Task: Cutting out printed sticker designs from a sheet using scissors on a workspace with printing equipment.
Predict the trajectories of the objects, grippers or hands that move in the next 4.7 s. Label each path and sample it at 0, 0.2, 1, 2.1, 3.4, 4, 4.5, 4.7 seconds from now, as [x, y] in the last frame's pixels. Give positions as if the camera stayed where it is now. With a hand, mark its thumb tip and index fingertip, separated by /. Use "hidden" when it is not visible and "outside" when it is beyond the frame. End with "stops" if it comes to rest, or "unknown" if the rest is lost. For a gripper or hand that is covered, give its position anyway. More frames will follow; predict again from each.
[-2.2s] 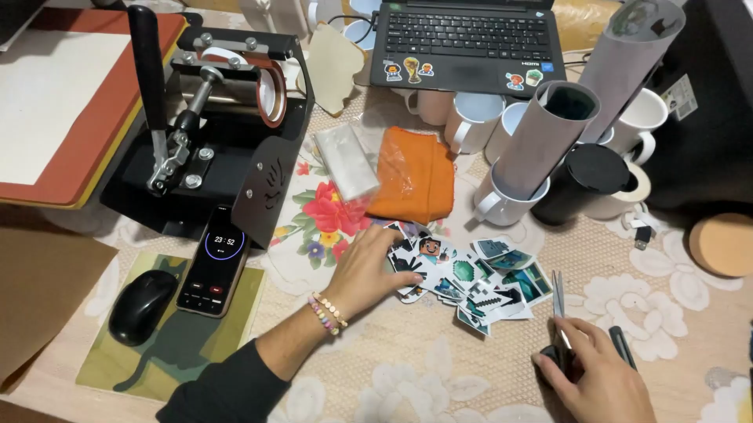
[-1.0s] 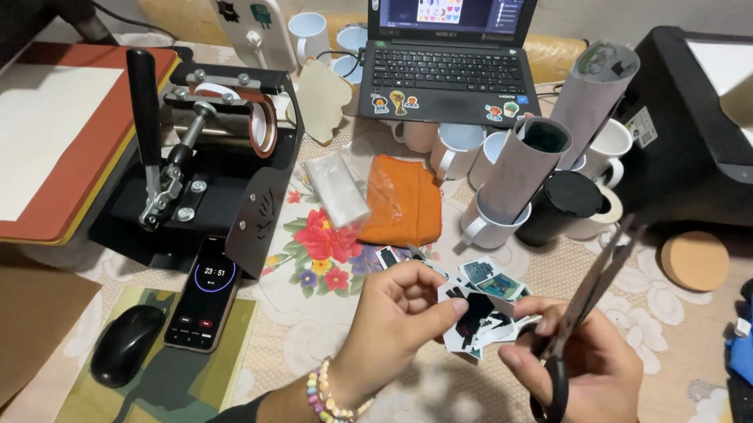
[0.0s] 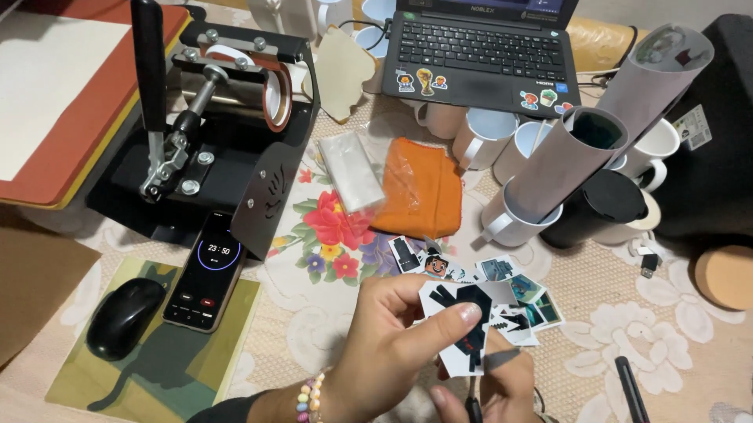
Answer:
black-handled scissors: [475, 382] [497, 351] [500, 340] [504, 346] [492, 337] [500, 339] [507, 344] [506, 346]
black spider sticker: [466, 323] [473, 332] [477, 333] [479, 340] [466, 306] [478, 303] [481, 315] [478, 311]
left hand: [473, 311]/[450, 334] [484, 321]/[450, 347] [490, 322]/[485, 332] [493, 337]/[487, 332] [475, 307]/[447, 323] [485, 316]/[466, 335] [486, 334]/[483, 338] [482, 326]/[480, 320]
right hand: [439, 389]/[477, 335] [457, 368]/[463, 358] [460, 351]/[463, 332] [481, 369]/[477, 356] [453, 364]/[470, 372] [460, 361]/[476, 369] stops

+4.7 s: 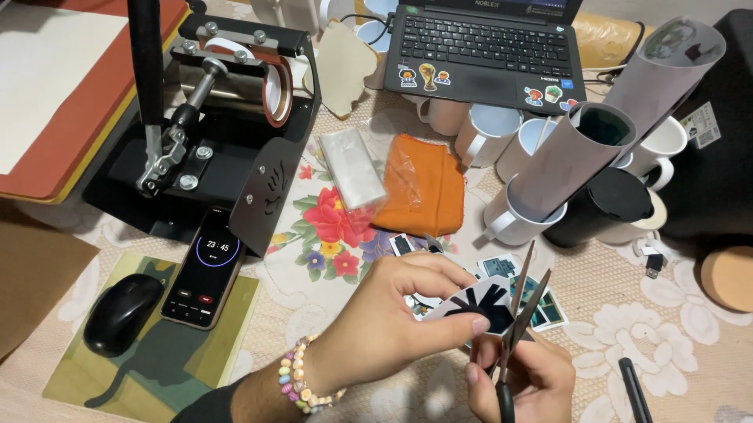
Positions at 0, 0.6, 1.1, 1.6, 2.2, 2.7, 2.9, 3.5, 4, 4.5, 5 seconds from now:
black spider sticker: [480, 308] [473, 304] [474, 308] [476, 310] [477, 313] [482, 317] [485, 319] [491, 328] [491, 331] [491, 329] [479, 316]
left hand: [484, 323]/[482, 317] [478, 316]/[486, 301] [490, 308]/[481, 332] [493, 310]/[475, 349] [493, 312]/[476, 349] [497, 318]/[477, 354] [500, 320]/[481, 353] [502, 337]/[486, 355] [503, 350]/[488, 346] [504, 350]/[495, 341] [493, 327]/[479, 330]
right hand: [465, 359]/[481, 367] [465, 368]/[484, 369] [457, 375]/[472, 377] [456, 373]/[470, 373] [455, 369]/[471, 372] [461, 368]/[474, 371] [462, 370]/[471, 370] [469, 370]/[480, 376] stops

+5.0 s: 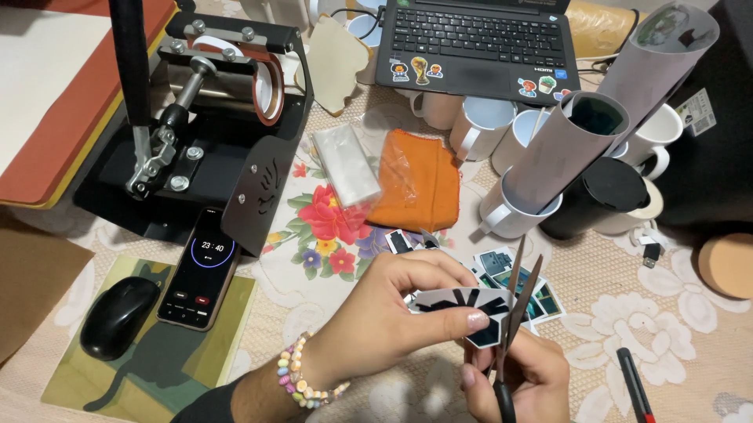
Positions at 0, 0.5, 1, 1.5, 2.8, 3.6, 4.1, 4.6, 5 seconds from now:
black-handled scissors: [504, 342] [496, 340] [501, 339] [501, 339] [498, 343] [486, 339] stops
black spider sticker: [471, 310] [457, 294] [466, 300] [465, 296] [466, 298] [454, 294] [456, 297] stops
left hand: [484, 321]/[471, 325] [469, 304]/[465, 293] [486, 307]/[500, 292] [485, 306]/[481, 313] [478, 306]/[405, 326] [468, 302]/[440, 329] [472, 311]/[457, 336] [467, 316]/[451, 334] [468, 315]/[457, 328]
right hand: [462, 362]/[478, 372] [456, 360]/[479, 376] [456, 362]/[477, 374] [459, 366]/[476, 373] [458, 370]/[474, 375] [445, 369]/[468, 381] stops

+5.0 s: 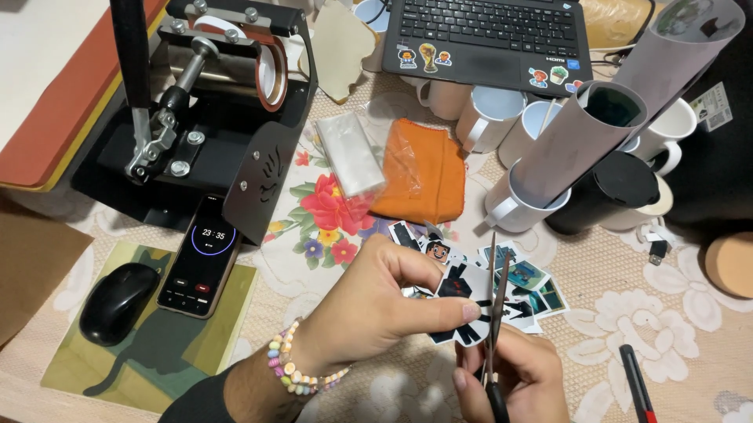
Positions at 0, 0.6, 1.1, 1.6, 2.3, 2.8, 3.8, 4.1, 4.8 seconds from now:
black-handled scissors: [492, 337] [511, 336] [508, 336] [504, 336] [518, 336] [516, 335] [510, 338] [494, 339] [492, 338]
black spider sticker: [461, 296] [488, 300] [483, 298] [472, 298] [497, 298] [494, 297] stops
left hand: [477, 311]/[465, 324] [501, 308]/[483, 349] [497, 308]/[477, 344] [496, 303]/[479, 350] [503, 306]/[477, 352] [501, 306]/[475, 351] [486, 305]/[485, 303] [481, 295]/[475, 292] [484, 296]/[479, 292]
right hand: [450, 364]/[472, 380] [466, 362]/[482, 368] [463, 362]/[480, 375] [460, 364]/[481, 379] [469, 360]/[490, 371] [469, 360]/[489, 371] [464, 363]/[484, 375] [453, 368]/[476, 378] [451, 367]/[474, 375]

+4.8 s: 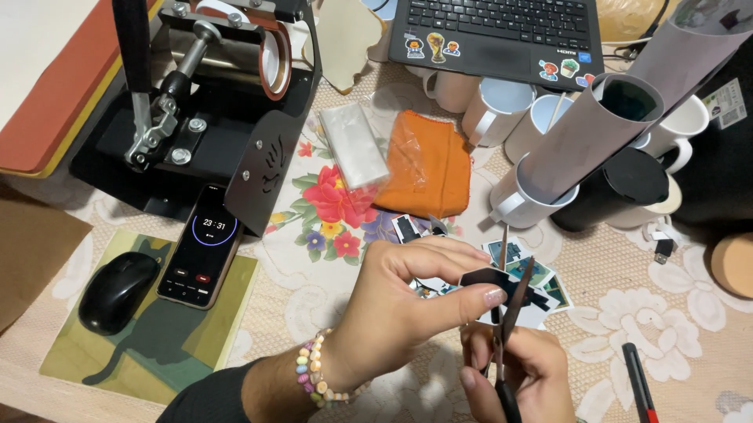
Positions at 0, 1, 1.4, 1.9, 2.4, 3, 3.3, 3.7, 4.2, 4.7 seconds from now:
black-handled scissors: [501, 336] [516, 337] [520, 334] [527, 331] [527, 329] [511, 327] [511, 326] [515, 325] stops
black spider sticker: [502, 294] [514, 303] [512, 302] [513, 307] [512, 307] [502, 313] [494, 323] [498, 326] [497, 330] [501, 333]
left hand: [497, 295]/[491, 290] [507, 311]/[504, 297] [508, 311]/[503, 303] [512, 320]/[507, 310] [511, 319]/[505, 312] [501, 300]/[499, 289] [497, 304]/[497, 306] [498, 303]/[498, 308] [499, 307]/[498, 314] [502, 310]/[500, 319]
right hand: [459, 365]/[482, 373] [472, 368]/[490, 373] [475, 362]/[494, 374] [477, 356]/[494, 372] [476, 356]/[486, 364] [467, 359]/[486, 370] [465, 364]/[474, 361] [467, 360]/[485, 371] [471, 365]/[484, 369] [474, 364]/[489, 374]

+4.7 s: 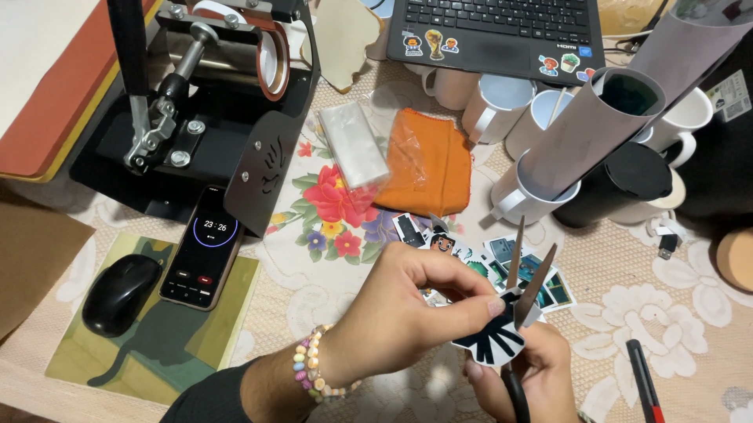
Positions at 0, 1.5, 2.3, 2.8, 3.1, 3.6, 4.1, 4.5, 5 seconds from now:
black-handled scissors: [516, 323] [521, 315] [524, 323] [520, 325] [512, 324] [514, 323] [537, 319] [535, 319] [519, 317]
black spider sticker: [495, 328] [521, 349] [520, 358] [485, 331] [466, 308] [466, 300] [496, 291] [491, 285] [472, 265]
left hand: [496, 304]/[495, 314] [510, 325]/[502, 320] [513, 339]/[495, 336] [492, 309]/[490, 308] [481, 290]/[480, 293] [487, 290]/[479, 289] [518, 299]/[502, 334] [502, 298]/[506, 298] [490, 274]/[493, 273]
right hand: [471, 359]/[486, 368] [477, 353]/[489, 346] [478, 357]/[494, 363] [481, 341]/[492, 353] [470, 349]/[488, 355] [470, 346]/[490, 355] [488, 341]/[508, 348] [487, 340]/[508, 352] [477, 344]/[497, 350]

